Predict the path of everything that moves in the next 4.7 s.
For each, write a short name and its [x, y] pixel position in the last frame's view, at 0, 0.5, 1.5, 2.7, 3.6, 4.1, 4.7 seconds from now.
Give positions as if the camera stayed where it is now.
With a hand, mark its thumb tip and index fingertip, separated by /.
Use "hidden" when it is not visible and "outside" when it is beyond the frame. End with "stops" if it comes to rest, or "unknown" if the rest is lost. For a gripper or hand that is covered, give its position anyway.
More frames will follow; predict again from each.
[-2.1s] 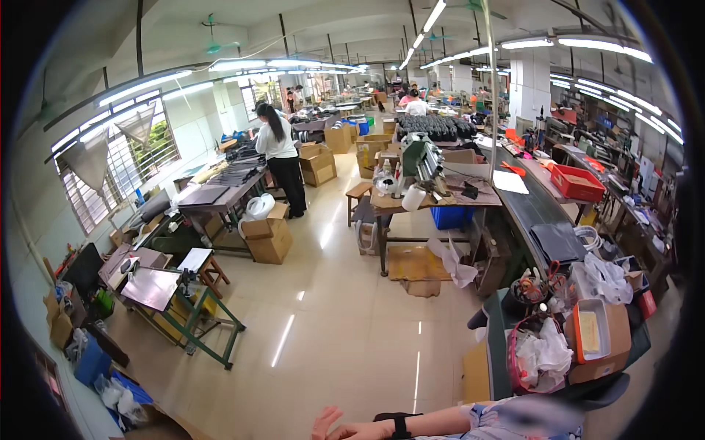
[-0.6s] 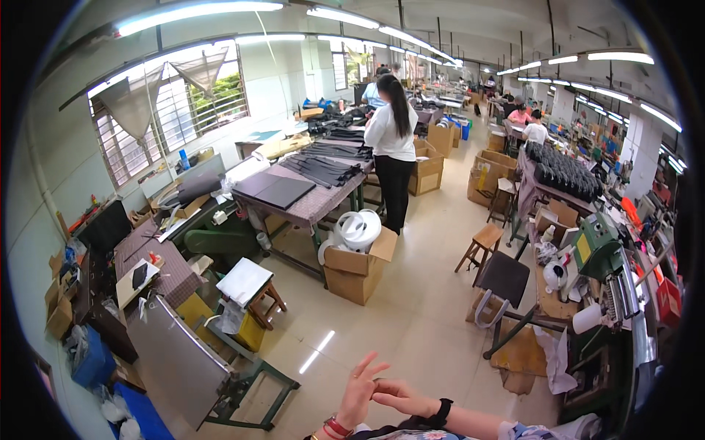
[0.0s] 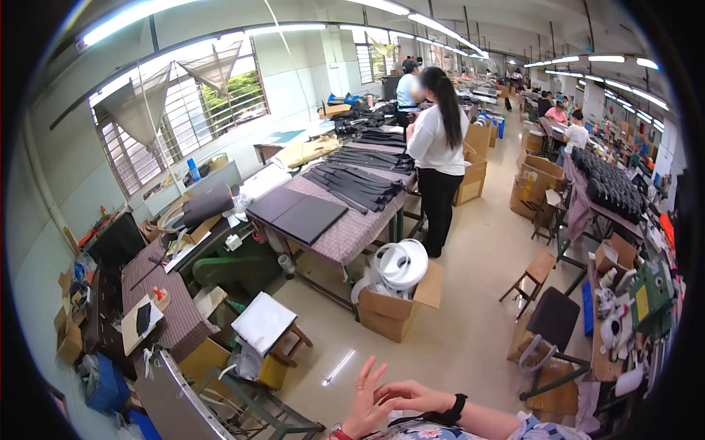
black strap with silver studs: [336, 195] [336, 195] [336, 195] [336, 195] [332, 201] [302, 212] [295, 224]
left hand: [394, 397]/[387, 367] [327, 320]/[320, 301] [285, 218]/[282, 206] [274, 221]/[271, 211] [274, 219]/[271, 211] [306, 211]/[311, 219] [258, 195]/[260, 195]
right hand: [388, 405]/[372, 400] [326, 345]/[317, 341] [306, 233]/[306, 234] [331, 237]/[342, 238] [366, 226]/[370, 222] [294, 213]/[298, 214] [319, 236]/[329, 237]

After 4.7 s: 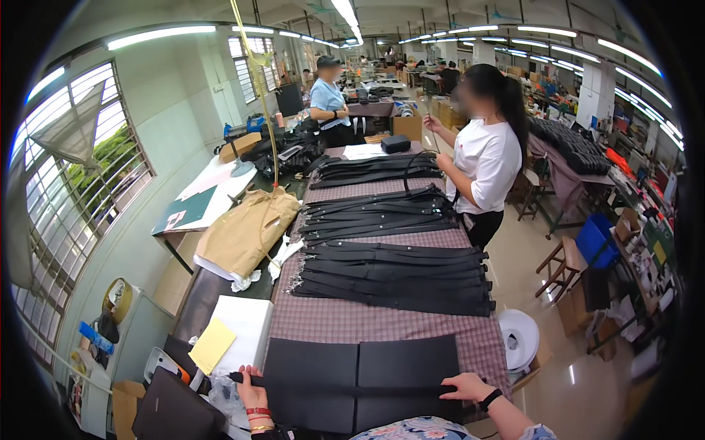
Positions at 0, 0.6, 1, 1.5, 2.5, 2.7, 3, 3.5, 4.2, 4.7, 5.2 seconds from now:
left hand: [241, 371]/[242, 366] [225, 385]/[233, 385] [223, 387]/[235, 394] [221, 378]/[241, 372] [337, 391]/[335, 377] [336, 391]/[334, 378] [333, 390]/[331, 377] [332, 391]/[329, 376] [337, 395]/[333, 380] [345, 403]/[340, 387] [342, 410]/[337, 394]
right hand: [440, 399]/[442, 386] [461, 367]/[462, 364] [467, 363]/[469, 358] [470, 375]/[473, 365] [454, 371]/[454, 359] [448, 363]/[448, 355] [443, 364]/[447, 350] [443, 371]/[444, 356] [429, 253]/[428, 250] [412, 239]/[412, 231] [405, 243]/[401, 233]

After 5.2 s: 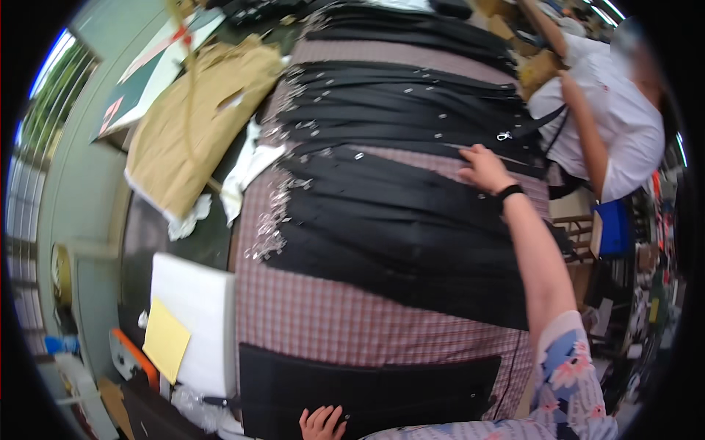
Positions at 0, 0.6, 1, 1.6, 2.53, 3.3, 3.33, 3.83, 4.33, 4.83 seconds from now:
black strap with metal clasp: [424, 148] [478, 172] [438, 403] [399, 412] [389, 409] [401, 405] [402, 403] outside [482, 434] outside
left hand: [344, 422]/[340, 409] [344, 417]/[337, 404] [423, 378]/[438, 374] [265, 395]/[263, 378] [247, 402]/[241, 393] [263, 411]/[256, 403] [266, 411]/[258, 403] [347, 434]/[339, 419] outside outside
right hand: [465, 173]/[463, 153] [511, 198]/[509, 193] [472, 418]/[473, 416] [461, 405]/[461, 402] [501, 379]/[510, 369] [540, 353]/[546, 340] [548, 349]/[553, 336] unknown

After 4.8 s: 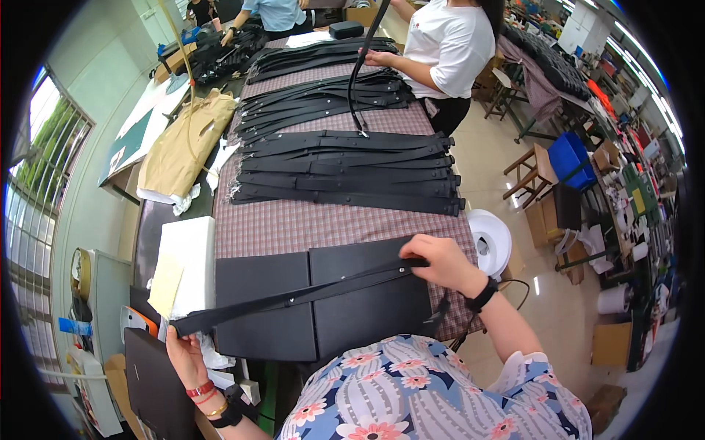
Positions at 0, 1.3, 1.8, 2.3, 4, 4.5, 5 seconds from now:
black strap with metal clasp: [303, 293] [303, 293] [319, 286] [321, 287] [312, 291] [321, 293] [325, 290]
left hand: [170, 327]/[177, 326] [204, 320]/[194, 320] [275, 300]/[259, 280] [390, 278]/[393, 254] [399, 285]/[402, 269] stops
right hand: [413, 267]/[404, 254] [408, 277]/[397, 256] [421, 262]/[414, 246] [422, 262]/[416, 248] [419, 271]/[412, 261] [422, 275]/[417, 266] [427, 276]/[425, 266]

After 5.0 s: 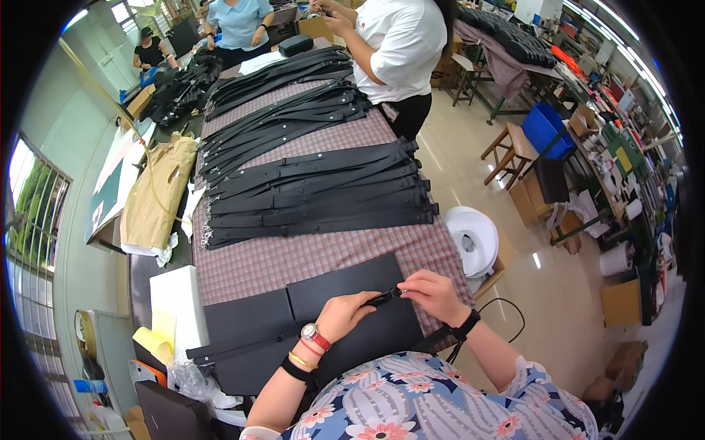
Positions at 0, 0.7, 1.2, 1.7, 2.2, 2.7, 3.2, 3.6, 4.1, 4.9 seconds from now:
black strap with metal clasp: [304, 328] [293, 351] [293, 357] [292, 363] [288, 374] [291, 381] [294, 377] [300, 371] [293, 373] [317, 315]
left hand: [373, 309]/[378, 294] [370, 340]/[366, 323] [371, 346]/[364, 329] [375, 349]/[361, 327] [356, 355]/[377, 323] [377, 363]/[378, 326] [373, 353]/[375, 323] [381, 346]/[376, 328] [386, 355]/[373, 351] [290, 340]/[282, 326]
right hand: [405, 296]/[401, 287] [388, 332]/[386, 321] [391, 341]/[397, 340] [391, 336]/[400, 335] [405, 331]/[403, 320] [415, 319]/[423, 309] [406, 335]/[430, 313] [403, 333]/[434, 318] [399, 335]/[429, 316] [422, 274]/[431, 260]

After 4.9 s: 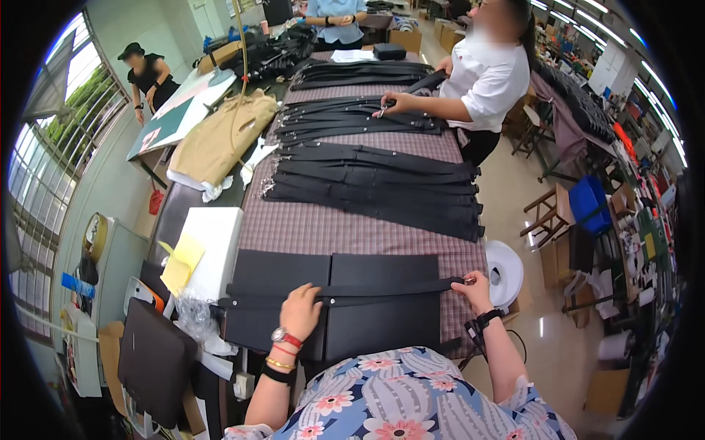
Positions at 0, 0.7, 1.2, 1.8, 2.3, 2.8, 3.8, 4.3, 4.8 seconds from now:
black strap with metal clasp: [350, 290] [339, 290] [340, 305] [345, 288] [354, 281] [348, 276] [374, 233] stops
left hand: [319, 304]/[316, 288] [335, 298]/[332, 281] [332, 315]/[327, 296] [311, 307]/[299, 304] [280, 332]/[271, 322] [316, 320]/[305, 289] [345, 315]/[341, 298] [346, 316]/[339, 301] [342, 316]/[336, 301]
right hand: [453, 286]/[465, 277] [348, 296]/[347, 283] [355, 306]/[354, 304] [323, 326]/[307, 297] [317, 319]/[303, 296] [350, 284]/[343, 263] [355, 311]/[348, 298] [350, 302]/[350, 294] [348, 308]/[344, 300]

